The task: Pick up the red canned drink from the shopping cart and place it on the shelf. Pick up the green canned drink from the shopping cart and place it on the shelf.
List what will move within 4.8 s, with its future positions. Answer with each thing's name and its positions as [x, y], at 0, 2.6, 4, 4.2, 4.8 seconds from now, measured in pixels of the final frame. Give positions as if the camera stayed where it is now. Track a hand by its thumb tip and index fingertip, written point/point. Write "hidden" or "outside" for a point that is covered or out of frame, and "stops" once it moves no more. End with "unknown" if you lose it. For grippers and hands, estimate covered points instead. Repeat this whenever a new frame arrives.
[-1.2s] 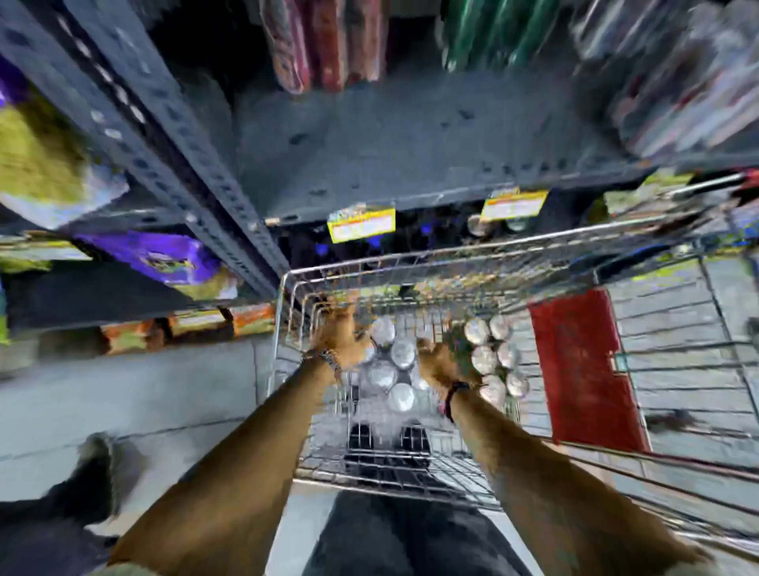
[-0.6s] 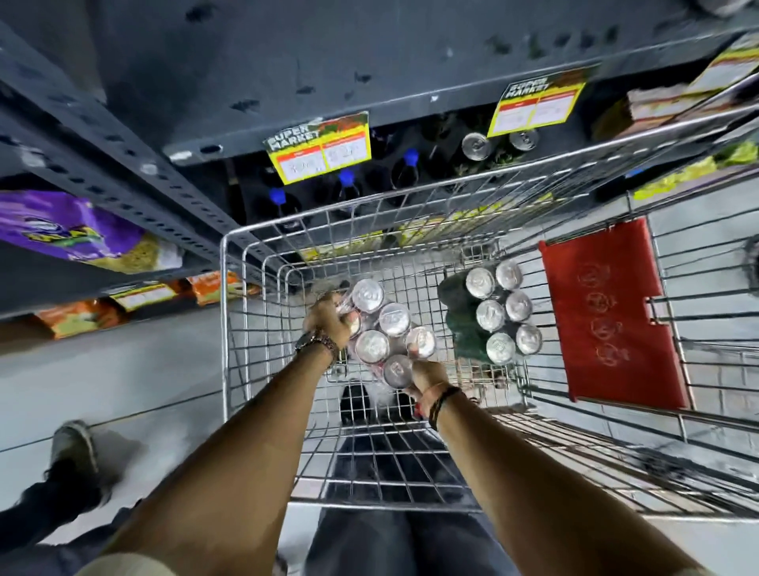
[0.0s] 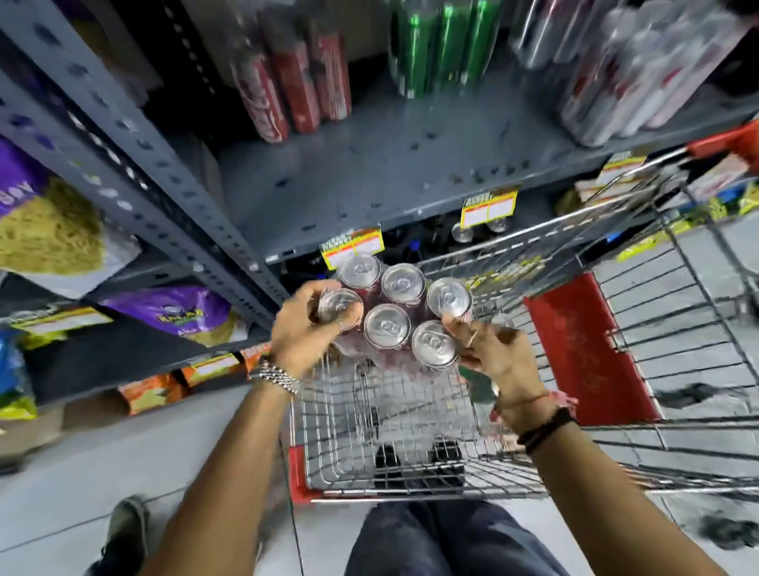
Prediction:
six-pack of red cola cans: [391, 318] [315, 158] stops
six-pack of green soda cans: [486, 366] [513, 348] [488, 90] [485, 93] [498, 97]
left hand: [364, 310]/[343, 287] [478, 328]/[481, 328] [461, 90]/[455, 103] [493, 114]/[454, 106] [497, 122]/[440, 107]
right hand: [446, 322]/[450, 340] [541, 382]/[541, 380] [538, 58]/[537, 72] [524, 91]/[531, 61] [534, 104]/[536, 56]

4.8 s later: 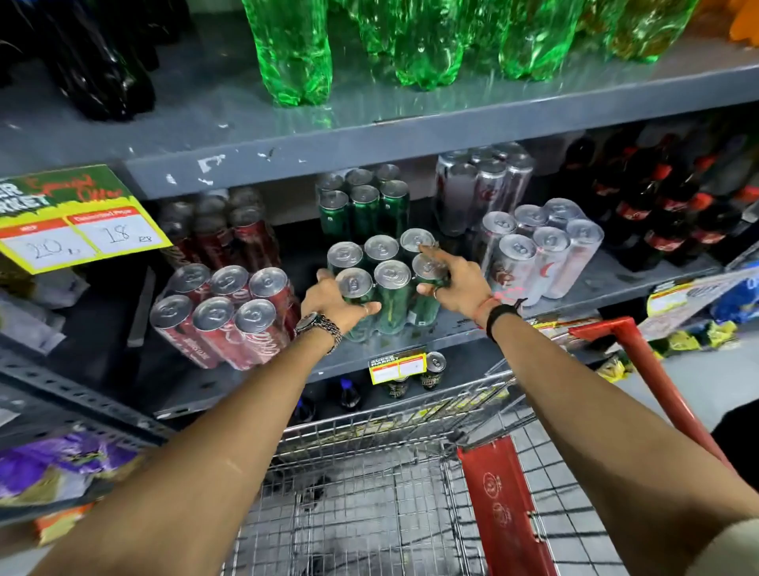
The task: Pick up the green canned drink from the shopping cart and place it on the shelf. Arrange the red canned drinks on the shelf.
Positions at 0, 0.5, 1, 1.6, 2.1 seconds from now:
six-pack of red cola cans: [225, 314] [225, 314] [225, 314] [254, 310] [243, 314]
left hand: [381, 304]/[335, 285] [386, 306]/[339, 287] [236, 281]/[222, 252] [192, 335]/[178, 312] [185, 340]/[166, 331]
right hand: [417, 288]/[421, 247] [424, 292]/[428, 248] [375, 284]/[367, 255] [256, 323]/[265, 320] [249, 313]/[243, 316]

